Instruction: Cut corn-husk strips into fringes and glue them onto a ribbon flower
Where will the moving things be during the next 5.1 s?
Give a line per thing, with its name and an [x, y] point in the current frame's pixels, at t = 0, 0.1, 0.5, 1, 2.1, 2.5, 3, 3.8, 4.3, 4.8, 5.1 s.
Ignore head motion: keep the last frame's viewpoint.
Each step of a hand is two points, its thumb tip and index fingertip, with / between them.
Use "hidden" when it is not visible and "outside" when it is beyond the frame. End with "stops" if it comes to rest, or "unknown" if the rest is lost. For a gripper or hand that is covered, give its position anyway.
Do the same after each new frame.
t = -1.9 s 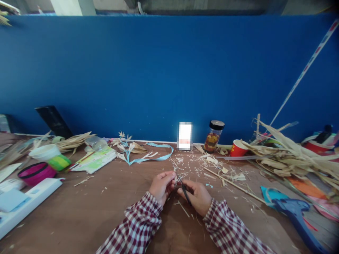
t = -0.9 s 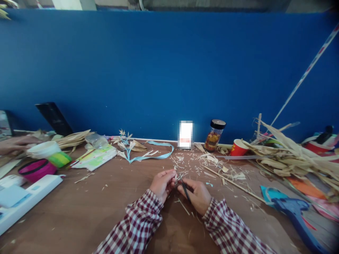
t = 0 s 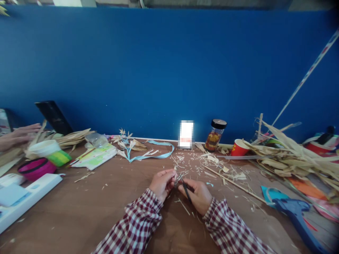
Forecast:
small corn-husk strip: [175, 171] [175, 172] [176, 171] [176, 172] [176, 172] [176, 175] [149, 150] [156, 152] [156, 152] hidden hidden
small corn-husk strip: hidden hidden hidden hidden hidden hidden hidden hidden hidden [160, 155] [176, 167]
left hand: [176, 171]/[176, 173] [175, 171]/[176, 172] [177, 173]/[177, 173] [177, 173]/[177, 173] [177, 172]/[177, 172] [178, 173]/[177, 173] [152, 148]/[151, 149] [147, 154]/[147, 154] [146, 146]/[146, 147] [162, 156]/[161, 157] [178, 167]/[177, 168]
right hand: [181, 187]/[178, 189] [181, 187]/[178, 188] [181, 188]/[177, 187] [181, 186]/[177, 184] [180, 188]/[177, 185] [183, 182]/[179, 179] [183, 181]/[179, 178] [181, 182]/[178, 179] stops

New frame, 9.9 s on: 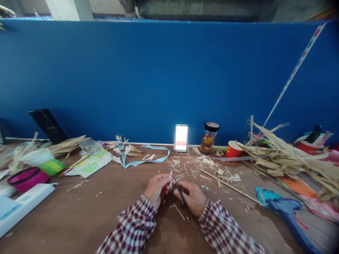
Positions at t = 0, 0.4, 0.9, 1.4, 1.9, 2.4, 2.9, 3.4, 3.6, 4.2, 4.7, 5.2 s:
left hand: [172, 175]/[172, 178] [173, 176]/[173, 178] [172, 176]/[172, 178] [172, 175]/[172, 177] [169, 174]/[166, 177] [168, 175]/[166, 176] [170, 174]/[168, 174] [170, 174]/[170, 174] [171, 173]/[170, 175] [173, 176]/[172, 178] stops

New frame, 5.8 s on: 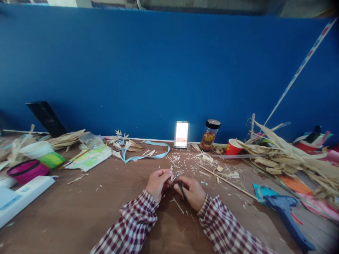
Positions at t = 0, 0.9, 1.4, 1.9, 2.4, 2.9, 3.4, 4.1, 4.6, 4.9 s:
right hand: [175, 185]/[171, 184] [176, 185]/[172, 184] [175, 186]/[172, 182] [175, 186]/[172, 182] [175, 185]/[171, 182] [177, 184]/[174, 181] [177, 184]/[173, 181] [177, 183]/[173, 181] [178, 180]/[176, 176] [176, 183]/[173, 180]

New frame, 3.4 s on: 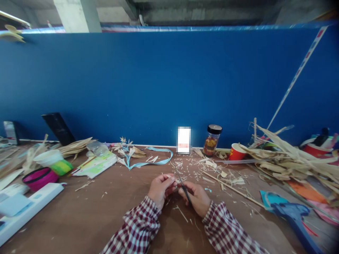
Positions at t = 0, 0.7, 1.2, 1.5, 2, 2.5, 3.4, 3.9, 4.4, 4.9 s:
left hand: [174, 177]/[173, 176] [179, 182]/[176, 179] [178, 181]/[177, 182] [175, 177]/[173, 176] [175, 177]/[175, 178] [176, 178]/[176, 179] [176, 178]/[176, 180] [176, 178]/[174, 180] [175, 177]/[173, 180] [174, 178]/[172, 178]

